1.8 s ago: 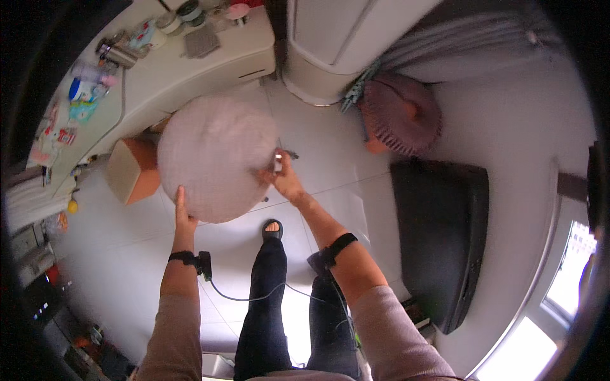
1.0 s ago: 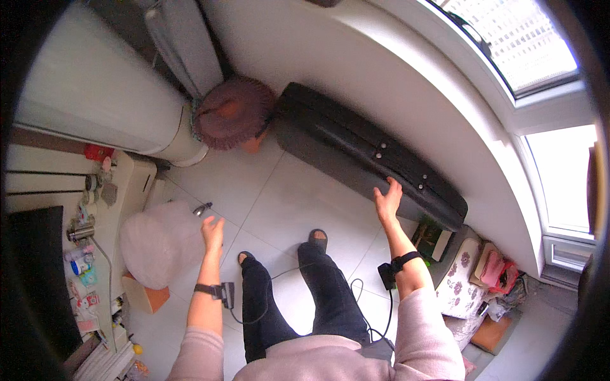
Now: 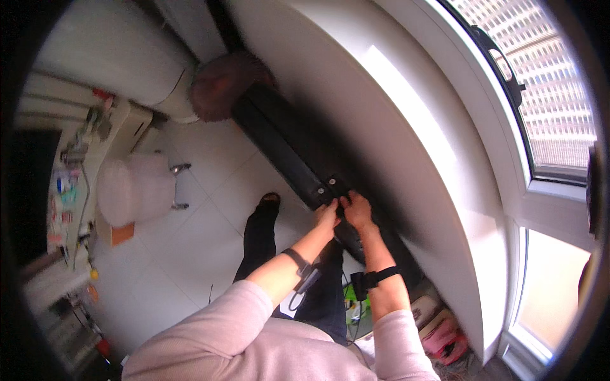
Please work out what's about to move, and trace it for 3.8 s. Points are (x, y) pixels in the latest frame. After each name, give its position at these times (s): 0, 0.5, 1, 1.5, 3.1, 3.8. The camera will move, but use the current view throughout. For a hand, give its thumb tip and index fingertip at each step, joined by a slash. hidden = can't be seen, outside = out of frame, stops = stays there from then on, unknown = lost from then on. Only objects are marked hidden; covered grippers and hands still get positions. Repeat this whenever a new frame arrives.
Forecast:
black folding massage table: (319, 181) (304, 208) (286, 242) (275, 241) (229, 236) (281, 247)
left hand: (335, 199)/(332, 202) (314, 226)/(317, 229) (298, 257)/(303, 259) (293, 261)/(297, 263) (181, 221)/(192, 212) (286, 251)/(290, 255)
right hand: (340, 197)/(348, 193) (323, 228)/(331, 215) (303, 260)/(308, 244) (295, 262)/(301, 246) (296, 270)/(307, 245) (307, 259)/(318, 253)

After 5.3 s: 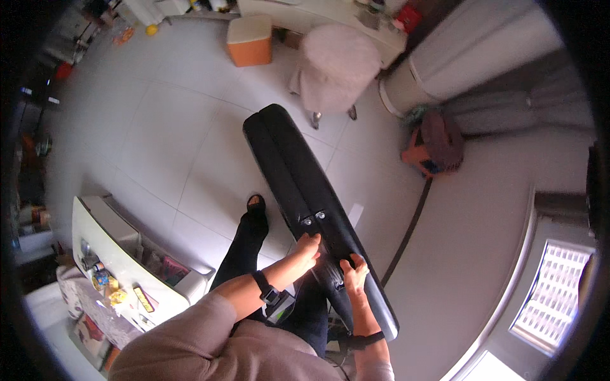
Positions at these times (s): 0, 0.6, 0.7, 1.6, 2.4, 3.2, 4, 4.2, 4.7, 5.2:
black folding massage table: (315, 214) (252, 194) (240, 185) (219, 179) (194, 171) stops
orange stool with square beige top: (250, 39) (250, 39) (250, 39) (250, 39) (250, 39) (250, 39) (250, 39) (250, 39) (275, 39) (208, 11)
left hand: (318, 233)/(315, 233) (249, 199)/(246, 200) (235, 189)/(233, 190) (202, 170)/(200, 173) (312, 142)/(299, 139) outside (232, 10)/(231, 15) (245, 31)/(243, 38) (275, 52)/(267, 56) (212, 33)/(208, 43)
right hand: (341, 260)/(349, 255) (278, 213)/(287, 203) (262, 200)/(272, 191) (235, 182)/(235, 166) (418, 141)/(417, 144) (372, 47)/(369, 52) (296, 33)/(297, 35) (302, 45)/(309, 48) (300, 49)/(310, 56) (242, 14)/(249, 15)

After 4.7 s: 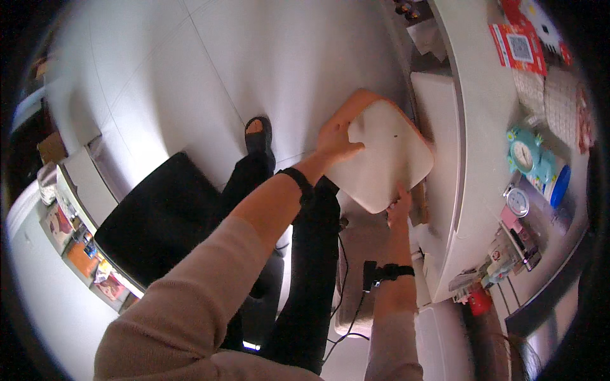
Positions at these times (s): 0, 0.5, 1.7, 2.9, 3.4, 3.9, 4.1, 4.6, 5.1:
orange stool with square beige top: (378, 154) (273, 122) hidden (42, 176) (68, 188) (77, 183) (73, 188) stops
left hand: (362, 144)/(351, 118) (216, 103)/(212, 98) unknown
right hand: (398, 180)/(401, 181) (339, 169)/(369, 147) unknown

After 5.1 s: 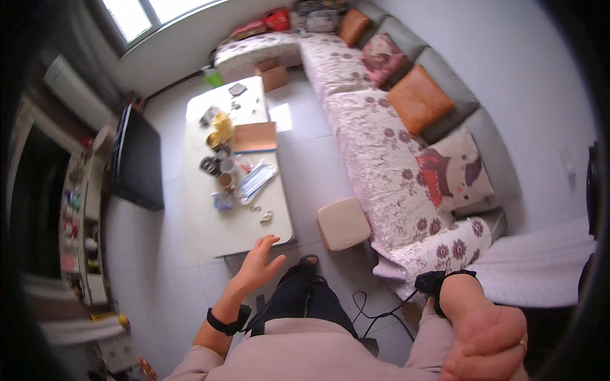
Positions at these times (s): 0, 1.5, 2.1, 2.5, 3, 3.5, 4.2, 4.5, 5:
black folding massage table: (136, 160) (136, 160) (136, 160) (136, 160) (134, 153) (130, 150) (139, 141) (136, 138) (130, 127)
left hand: (282, 257)/(277, 239) (85, 236)/(85, 226) (99, 217)/(102, 216) (106, 214)/(110, 214) (87, 191)/(90, 190) (84, 167)/(86, 167) (103, 131)/(105, 132) (120, 118)/(121, 119) (132, 121)/(134, 123)
right hand: outside (27, 234)/(22, 232) (107, 203)/(109, 202) (125, 201)/(127, 201) (121, 179)/(128, 176) (111, 164)/(119, 163) (125, 129)/(132, 127) (130, 123)/(136, 123) (134, 117)/(137, 118)

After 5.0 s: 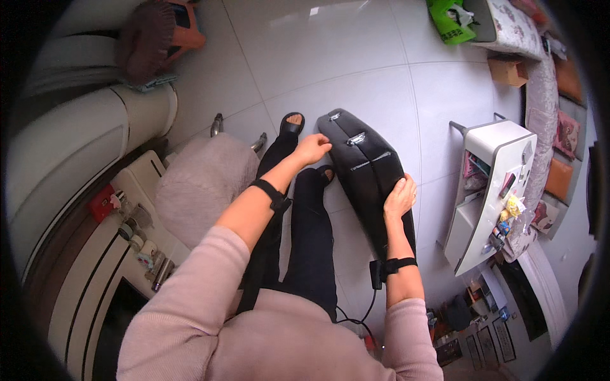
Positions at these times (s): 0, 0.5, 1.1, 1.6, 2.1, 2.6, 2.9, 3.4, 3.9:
black folding massage table: (374, 190) (371, 176) (370, 163) (361, 161) (358, 156) (359, 156) (359, 157) (362, 155) (361, 150)
left hand: (331, 146)/(326, 141) (366, 135)/(356, 140) (350, 111)/(350, 114) (332, 115)/(322, 120) (336, 118)/(328, 124) (338, 111)/(329, 122) (339, 118)/(326, 125) (336, 119)/(327, 124) (341, 102)/(336, 105)
right hand: (402, 179)/(407, 174) (403, 184)/(407, 179) (403, 186)/(406, 181) (405, 191)/(406, 187) (408, 192)/(409, 189) (408, 192)/(408, 190) (407, 190)/(408, 189) stops

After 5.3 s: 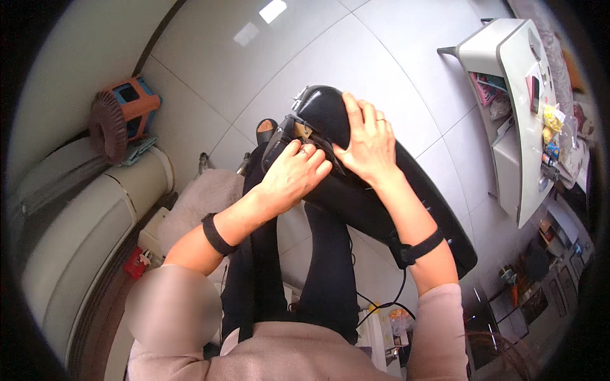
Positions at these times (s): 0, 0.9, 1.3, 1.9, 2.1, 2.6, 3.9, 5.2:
black folding massage table: (367, 186) (342, 215) (356, 232) (348, 228) (344, 225) (340, 221) (392, 219) (390, 277)
left hand: (302, 183)/(320, 166) (304, 235)/(311, 229) (293, 241)/(304, 231) (300, 239)/(302, 238) (300, 240)/(302, 239) (300, 244)/(299, 243) (276, 243)/(279, 234) (342, 304)/(336, 296)
right hand: (341, 141)/(350, 93) (336, 141)/(344, 98) (398, 201)/(419, 174) (412, 206)/(423, 180) (414, 205)/(423, 178) (416, 202)/(423, 173) (413, 237)/(437, 235) (401, 275)/(424, 255)

